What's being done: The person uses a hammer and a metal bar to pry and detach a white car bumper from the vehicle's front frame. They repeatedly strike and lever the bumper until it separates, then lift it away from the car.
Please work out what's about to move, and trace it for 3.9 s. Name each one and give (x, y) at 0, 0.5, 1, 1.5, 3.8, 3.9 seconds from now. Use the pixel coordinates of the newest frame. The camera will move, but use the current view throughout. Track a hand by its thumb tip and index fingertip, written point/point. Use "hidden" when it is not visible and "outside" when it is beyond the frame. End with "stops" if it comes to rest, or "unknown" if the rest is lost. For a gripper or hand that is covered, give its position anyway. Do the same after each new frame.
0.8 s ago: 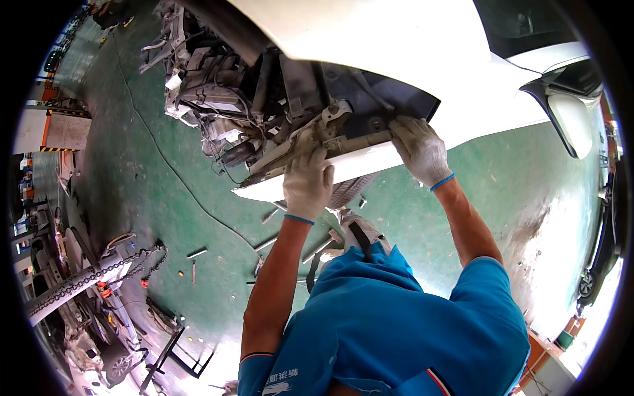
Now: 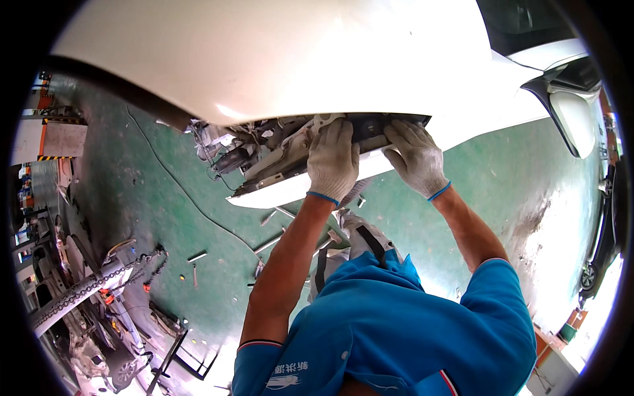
left hand: (354, 144)/(347, 120) (329, 171)/(325, 155) (297, 305)/(301, 307) (299, 288)/(301, 285) (261, 317)/(264, 315) (256, 317)/(260, 313)
right hand: (389, 148)/(391, 128) (392, 133)/(391, 124) (402, 127)/(400, 119) (358, 165)/(354, 173) (245, 192)/(243, 184) (242, 191)/(240, 184)

